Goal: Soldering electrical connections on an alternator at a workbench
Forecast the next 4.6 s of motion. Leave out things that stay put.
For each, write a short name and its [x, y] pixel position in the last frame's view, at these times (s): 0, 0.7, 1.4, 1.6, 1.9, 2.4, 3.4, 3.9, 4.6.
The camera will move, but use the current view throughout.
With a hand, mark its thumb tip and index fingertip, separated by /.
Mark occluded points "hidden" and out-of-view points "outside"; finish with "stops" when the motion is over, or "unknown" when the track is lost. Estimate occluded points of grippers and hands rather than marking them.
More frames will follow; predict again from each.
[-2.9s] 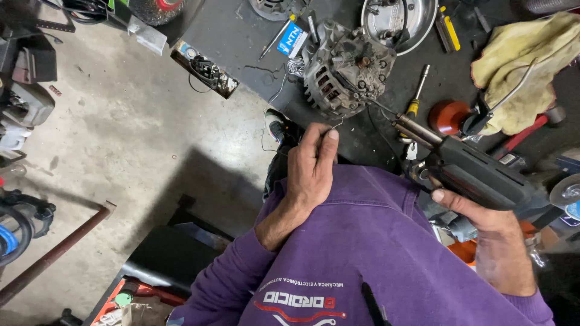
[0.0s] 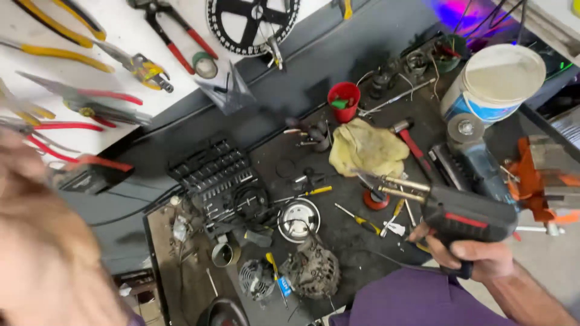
black soldering gun: [460, 214] [454, 273] [442, 297] [435, 297] [432, 301] [430, 306] [431, 297] [467, 282] outside
small silver wrench: hidden [366, 277] [355, 265] [353, 265] [349, 266] [349, 268] [351, 265] [335, 281] [326, 275]
left hand: outside [367, 284]/[367, 278] [357, 276]/[355, 272] [356, 274]/[352, 285] [350, 276]/[346, 289] [350, 275]/[347, 293] [353, 272]/[354, 286] [334, 287]/[328, 298] [310, 303]/[301, 302]
right hand: [456, 247]/[413, 236] [448, 306]/[409, 291] outside/[412, 318] outside/[405, 323] outside outside/[389, 319] outside/[390, 318] [439, 307]/[425, 241] outside/[386, 289]

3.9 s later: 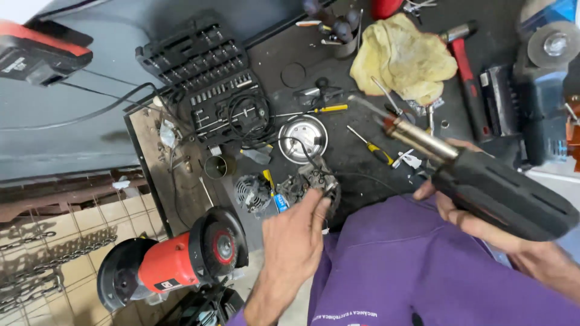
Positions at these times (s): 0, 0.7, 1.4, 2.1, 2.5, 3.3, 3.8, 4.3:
black soldering gun: [494, 192] [409, 253] [402, 258] [376, 240] [378, 250] [379, 250] [400, 212] [503, 163]
small silver wrench: [325, 194] [314, 194] [308, 195] [303, 195] [309, 210] [316, 216] [289, 217] [350, 253]
left hand: [325, 202]/[317, 211] [294, 227]/[283, 228] [303, 221]/[296, 236] [310, 200]/[295, 225] [308, 216]/[296, 237] [315, 224]/[302, 234] [289, 229]/[284, 241] [352, 256]/[348, 276]
right hand: [449, 218]/[446, 141] [411, 261]/[386, 200] [406, 267]/[379, 210] [404, 216]/[361, 212] [404, 221]/[362, 229] [394, 239]/[367, 231] [421, 187]/[390, 198] [459, 190]/[474, 125]

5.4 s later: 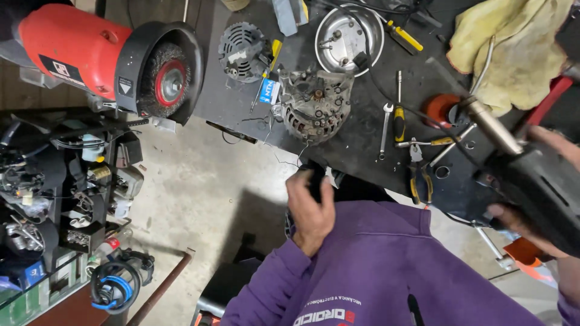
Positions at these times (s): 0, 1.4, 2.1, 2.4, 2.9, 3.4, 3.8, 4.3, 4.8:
black soldering gun: [539, 186] [435, 147] [440, 144] stops
left hand: [330, 180]/[315, 171] [286, 172]/[289, 171] [291, 174]/[293, 170] [294, 173]/[296, 170] [299, 174]/[301, 171] stops
right hand: [496, 206]/[538, 130] [425, 174]/[408, 164] [428, 175]/[414, 163] [425, 175]/[413, 169] [429, 175]/[411, 154] [432, 176]/[412, 147] [428, 175]/[419, 167] [435, 175]/[418, 155] [432, 176]/[411, 145]

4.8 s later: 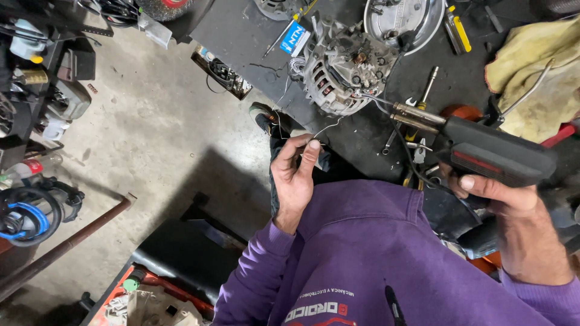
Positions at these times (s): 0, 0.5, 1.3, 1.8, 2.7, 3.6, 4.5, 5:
solder wire: [320, 131] [320, 133] [318, 129] [318, 126] [322, 126] [331, 118] [330, 123] [315, 130]
left hand: [316, 144]/[317, 141] [316, 145]/[317, 142] [316, 142]/[317, 140] [316, 140]/[318, 138] [320, 139]/[321, 136] [328, 131]/[331, 128] [326, 137]/[329, 137] [310, 142]/[313, 144]
right hand: [467, 184]/[450, 146] [468, 183]/[452, 166] [468, 183]/[445, 145] [473, 185]/[452, 117] [465, 182]/[447, 152] [465, 185]/[446, 144] [465, 185]/[452, 160] [470, 188]/[450, 147]

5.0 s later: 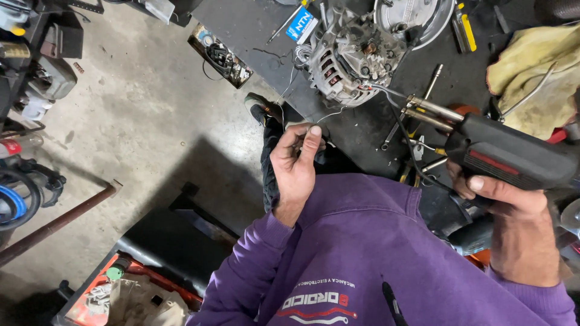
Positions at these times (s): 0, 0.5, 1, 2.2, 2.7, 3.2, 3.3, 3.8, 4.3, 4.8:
black soldering gun: [504, 151] [491, 147] [493, 143] [487, 143] [487, 142] [494, 142] [505, 140] [498, 144] [497, 143] [494, 141]
right hand: [476, 183]/[456, 143] [466, 178]/[451, 155] [478, 172]/[450, 143] [498, 159]/[457, 143] [502, 154]/[457, 142] [505, 160]/[461, 143] [512, 162]/[463, 141] [493, 169]/[459, 140] [486, 167]/[456, 145] [481, 166]/[452, 139]

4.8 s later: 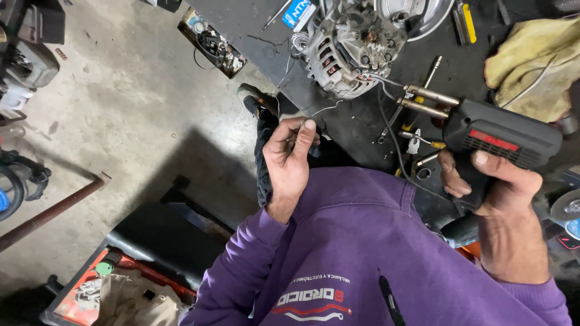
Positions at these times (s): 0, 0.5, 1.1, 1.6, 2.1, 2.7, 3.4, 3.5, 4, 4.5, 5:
black soldering gun: [495, 136] [496, 136] [496, 141] [491, 151] [490, 150] [493, 149] [505, 139] [499, 132] [447, 138] [438, 149] [465, 176]
right hand: [482, 161]/[452, 133] [484, 161]/[454, 136] [475, 167]/[450, 134] [462, 181]/[450, 128] [460, 179]/[453, 127] [466, 178]/[451, 145] [461, 164]/[473, 121] [453, 150]/[493, 96] [439, 161]/[458, 99] [434, 160]/[453, 110] [436, 179]/[471, 132]

